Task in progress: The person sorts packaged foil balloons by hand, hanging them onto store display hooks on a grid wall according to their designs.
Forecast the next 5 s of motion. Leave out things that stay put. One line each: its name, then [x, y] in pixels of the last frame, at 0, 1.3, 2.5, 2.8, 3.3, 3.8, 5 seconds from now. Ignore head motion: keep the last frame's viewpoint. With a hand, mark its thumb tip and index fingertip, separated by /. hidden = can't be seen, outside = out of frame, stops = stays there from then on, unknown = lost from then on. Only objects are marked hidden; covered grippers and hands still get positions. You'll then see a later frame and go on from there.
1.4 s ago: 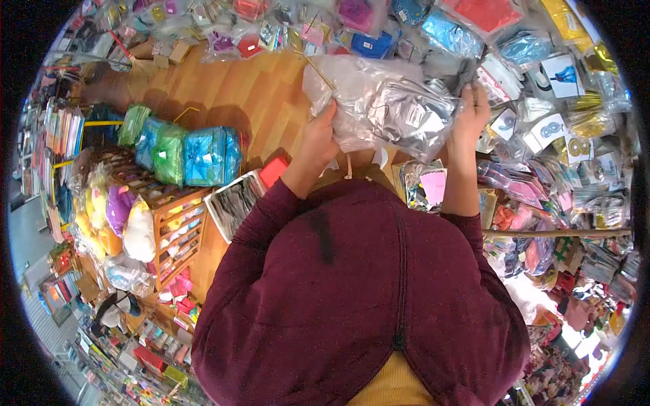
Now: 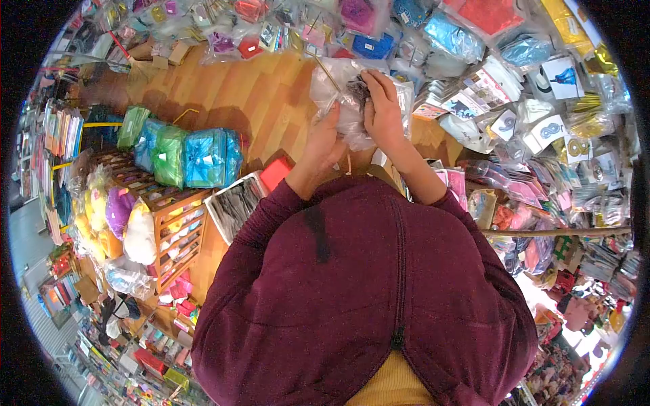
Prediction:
bunch of packaged silver foil balloons: [350, 101] [391, 89] [365, 58] [364, 74] [388, 83] [367, 87] [350, 81]
dark grey cloth: [359, 93] [427, 63] [458, 50] [399, 68] [455, 100] [466, 100] [364, 63]
left hand: [336, 103]/[348, 97] [391, 79]/[379, 60] [330, 65]/[339, 58] [342, 80]/[354, 74] [347, 83]/[361, 79] [331, 94]/[342, 87] [338, 88]/[351, 80]
right hand: [372, 99]/[366, 74] [436, 64]/[435, 51] [459, 51]/[464, 38] [402, 72]/[404, 54] [464, 96]/[458, 95] [488, 80]/[473, 76] [378, 78]/[376, 58]

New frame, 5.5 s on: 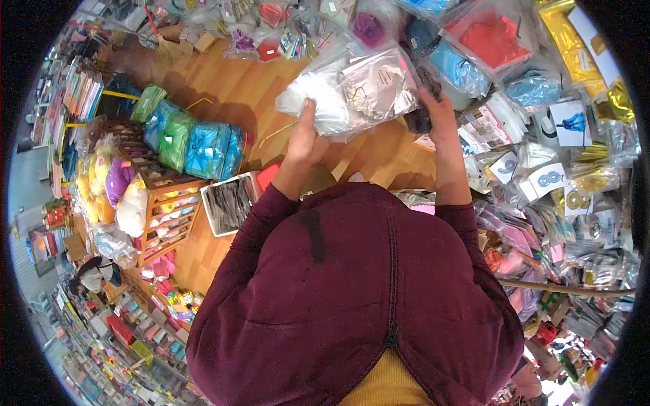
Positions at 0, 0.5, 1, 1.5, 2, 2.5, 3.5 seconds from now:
bunch of packaged silver foil balloons: [351, 89] [326, 114] [351, 113] [293, 49] [290, 40] [328, 95] [334, 81]
dark grey cloth: [425, 97] [346, 158] [353, 53] [340, 135] [334, 142] [321, 46] [425, 80]
left hand: [309, 99]/[326, 92] [302, 80]/[327, 73] [325, 64]/[353, 56] [265, 42]/[290, 27] [270, 41]/[293, 31] [313, 75]/[321, 63] [298, 81]/[325, 74]
right hand: [431, 87]/[421, 81] [373, 170]/[366, 158] [358, 81]/[365, 52] [351, 128]/[349, 114] [338, 133]/[335, 120] [330, 65]/[323, 30] [452, 65]/[437, 57]

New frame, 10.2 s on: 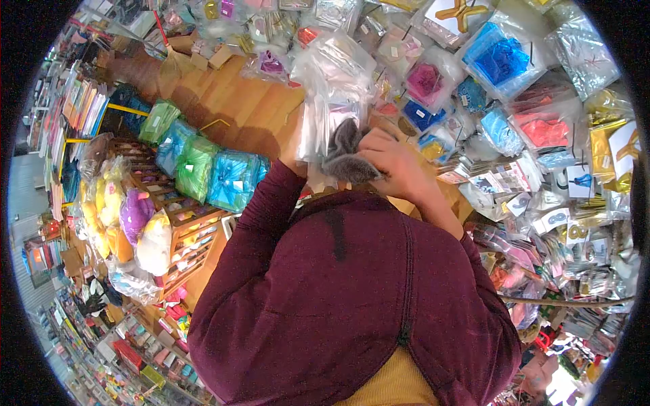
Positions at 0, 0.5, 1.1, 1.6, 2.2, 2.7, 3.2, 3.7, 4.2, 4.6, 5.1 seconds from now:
bunch of packaged silver foil balloons: hidden hidden [353, 105] [358, 110] [352, 107] [347, 120] [354, 101] [380, 76] [383, 90] [370, 84] [356, 63]
dark grey cloth: [347, 154] [350, 86] [400, 122] [368, 90] [411, 74] [379, 76] [423, 95] [454, 67] [436, 102] [447, 76] [363, 97]
right hand: [375, 166]/[361, 148] [344, 125]/[346, 92] [410, 111]/[401, 103] [367, 127]/[365, 104] [403, 96]/[402, 78] [368, 74]/[365, 68] [426, 69]/[418, 65] [439, 78]/[449, 69] [427, 132]/[434, 115] [454, 72]/[451, 60] [375, 143]/[362, 123]

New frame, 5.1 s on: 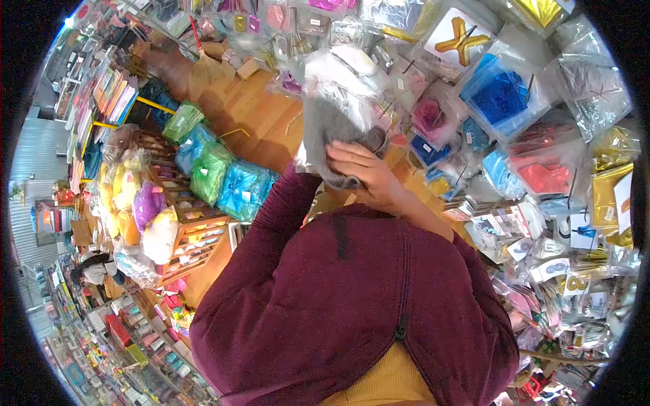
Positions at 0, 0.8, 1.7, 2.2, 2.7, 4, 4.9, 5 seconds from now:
bunch of packaged silver foil balloons: [343, 99] [365, 132] [359, 124] [375, 149] [373, 140] [361, 121] [373, 131] [365, 110]
dark grey cloth: [339, 136] [430, 167] [367, 184] [407, 103] [436, 115] [393, 141] [410, 119] [399, 134]
left hand: [328, 80]/[355, 79] [354, 99]/[366, 99] [333, 91]/[357, 90] [360, 104]/[386, 101] [351, 115]/[367, 113] [342, 90]/[361, 89] [367, 106]/[368, 89] [357, 104]/[362, 91]
right hand: [347, 180]/[335, 161] [425, 159]/[428, 138] [381, 190]/[376, 173] [386, 127]/[387, 100] [438, 100]/[432, 98] [378, 184]/[375, 160] [396, 147]/[405, 125] [370, 169]/[377, 137]

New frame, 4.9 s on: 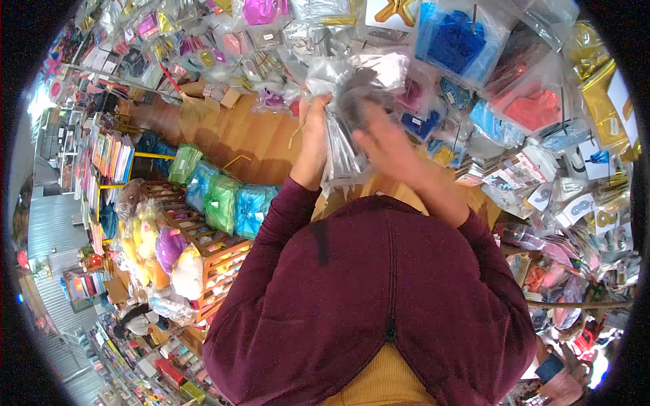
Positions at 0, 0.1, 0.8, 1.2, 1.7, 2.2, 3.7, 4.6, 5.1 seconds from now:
bunch of packaged silver foil balloons: [339, 122] [327, 104] [315, 108] [334, 132] [329, 107] [354, 141] [319, 130] [313, 148] [299, 130]
dark grey cloth: [362, 97] [356, 115] [348, 119] [357, 73] [333, 130] hidden [363, 75] [320, 81] [377, 123]
left hand: [323, 100]/[322, 84] [316, 101]/[319, 87] [301, 93]/[327, 87] [310, 104]/[335, 92] [297, 106]/[322, 94] [331, 122]/[344, 114] [268, 102]/[296, 88] [278, 121]/[301, 105] [275, 122]/[298, 106]
right hand: [357, 129]/[361, 105] [338, 158]/[335, 126] [331, 160]/[323, 132] [339, 103]/[338, 78] [321, 160]/[311, 133] [384, 68]/[382, 65] [374, 106]/[367, 90] [315, 109]/[322, 91] [392, 105]/[377, 105]

